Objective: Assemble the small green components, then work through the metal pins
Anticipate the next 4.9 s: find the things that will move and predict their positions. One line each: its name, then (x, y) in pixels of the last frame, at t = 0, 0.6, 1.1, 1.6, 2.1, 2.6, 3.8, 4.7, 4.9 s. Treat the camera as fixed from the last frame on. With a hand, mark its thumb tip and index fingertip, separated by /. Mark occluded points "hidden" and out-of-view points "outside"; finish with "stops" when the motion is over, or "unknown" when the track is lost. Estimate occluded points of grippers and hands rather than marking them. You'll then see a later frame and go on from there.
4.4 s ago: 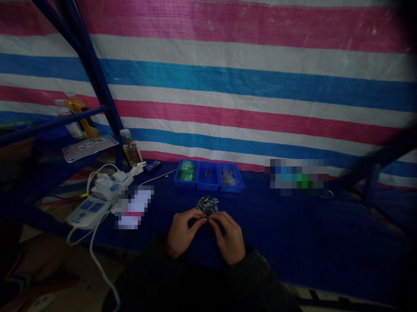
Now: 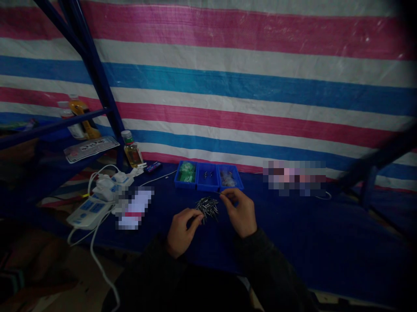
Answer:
left hand: (202, 216)/(204, 220) (201, 215)/(204, 213) (203, 217)/(207, 216) (205, 218)/(208, 218) (204, 218)/(209, 211) (208, 224)/(209, 225) (205, 220)/(206, 222) (205, 220)/(203, 229) (206, 220)/(206, 227)
right hand: (222, 194)/(222, 195) (226, 211)/(224, 212) (222, 216)/(221, 221) (224, 215)/(222, 219) (223, 214)/(219, 218) (214, 223)/(207, 227) (211, 221)/(208, 223) stops

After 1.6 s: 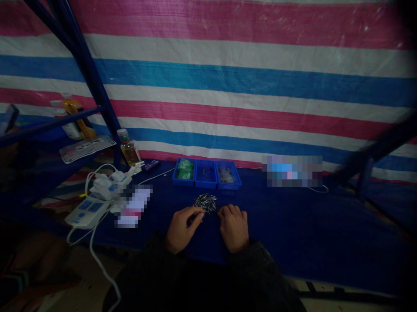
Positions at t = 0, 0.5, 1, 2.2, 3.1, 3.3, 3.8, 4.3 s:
left hand: (203, 215)/(207, 215) (202, 215)/(207, 208) (206, 221)/(208, 222) (204, 217)/(205, 218) (203, 217)/(202, 226) (204, 217)/(204, 224) stops
right hand: (223, 212)/(220, 216) (222, 211)/(217, 215) (212, 220)/(205, 224) (209, 217)/(206, 220) stops

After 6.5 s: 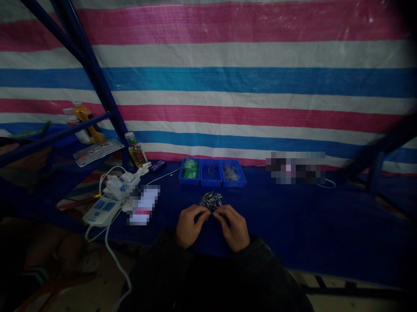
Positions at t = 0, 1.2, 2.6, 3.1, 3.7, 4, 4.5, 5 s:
small metal pin: (212, 213) (219, 188) hidden hidden hidden hidden hidden hidden
left hand: (209, 212)/(210, 218) (198, 204)/(201, 208) (203, 207)/(206, 211) (209, 212)/(214, 205) (210, 213)/(213, 213) (208, 213)/(210, 212) (209, 213)/(212, 214) (209, 214)/(213, 216)
right hand: (218, 214)/(214, 216) (221, 188)/(219, 189) (232, 206)/(228, 208) (222, 210)/(219, 213) (215, 214)/(212, 212) (213, 214)/(208, 210) (215, 213)/(209, 212) (215, 213)/(211, 214)

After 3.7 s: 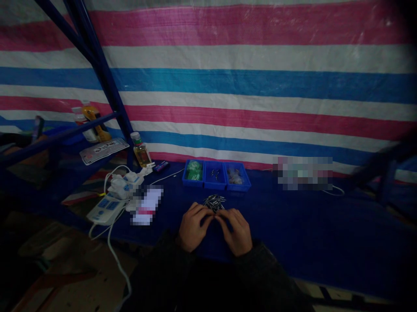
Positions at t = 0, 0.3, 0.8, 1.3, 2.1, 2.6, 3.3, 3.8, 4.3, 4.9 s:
small metal pin: (215, 214) (213, 214) (214, 213) (214, 215) (213, 214) (215, 214) (225, 195) (218, 172) hidden hidden
left hand: (213, 216)/(216, 217) (212, 216)/(214, 215) (213, 216)/(216, 217) (212, 217)/(216, 220) (211, 217)/(215, 220) (212, 216)/(214, 220) (207, 211)/(209, 215) stops
right hand: (219, 218)/(215, 215) (217, 217)/(212, 213) (219, 217)/(213, 215) (219, 217)/(214, 217) (220, 217)/(216, 216) (221, 216)/(217, 217) (230, 195)/(227, 196) (221, 170)/(221, 172) (223, 213)/(223, 213) (224, 210)/(223, 211)

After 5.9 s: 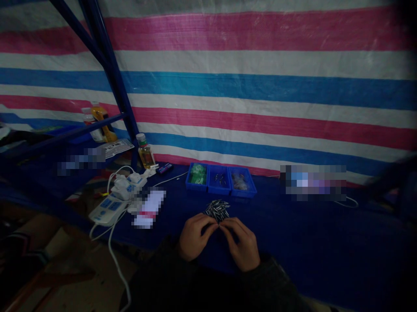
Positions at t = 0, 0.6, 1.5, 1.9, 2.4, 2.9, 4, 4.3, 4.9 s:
small metal pin: (218, 224) (218, 224) (219, 223) (220, 223) (219, 225) (219, 225) (226, 192) hidden hidden
left hand: (217, 225)/(220, 228) (217, 224)/(218, 230) (215, 223)/(217, 229) (215, 223)/(217, 229) (217, 226)/(219, 231) (216, 225)/(218, 231) (211, 218)/(213, 224) (209, 215)/(211, 220) (212, 220)/(216, 222)
right hand: (224, 227)/(219, 227) (225, 227)/(220, 227) (226, 226)/(221, 225) (229, 224)/(224, 228) (225, 226)/(220, 230) (225, 226)/(219, 228) (228, 193)/(225, 195) (232, 188)/(230, 185) (223, 215)/(220, 216)

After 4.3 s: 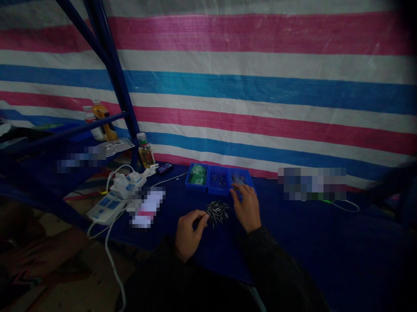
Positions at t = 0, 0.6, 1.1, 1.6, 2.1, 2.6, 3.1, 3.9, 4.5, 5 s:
small metal pin: hidden hidden (221, 218) (217, 224) (217, 226) (217, 224) (217, 225) (225, 221) hidden hidden
left hand: (207, 216)/(209, 222) (211, 221)/(214, 223) (210, 220)/(213, 212) (215, 226)/(218, 230) (215, 226)/(218, 231) (215, 225)/(217, 230) (215, 226)/(216, 230) (211, 221)/(213, 227) stops
right hand: (231, 190)/(229, 187) (221, 217)/(218, 218) (226, 219)/(223, 221) (224, 226)/(219, 227) (223, 228)/(218, 227) (222, 227)/(217, 226) (223, 227)/(218, 228) (231, 222)/(226, 224) (230, 208)/(228, 208) (226, 220)/(227, 223)

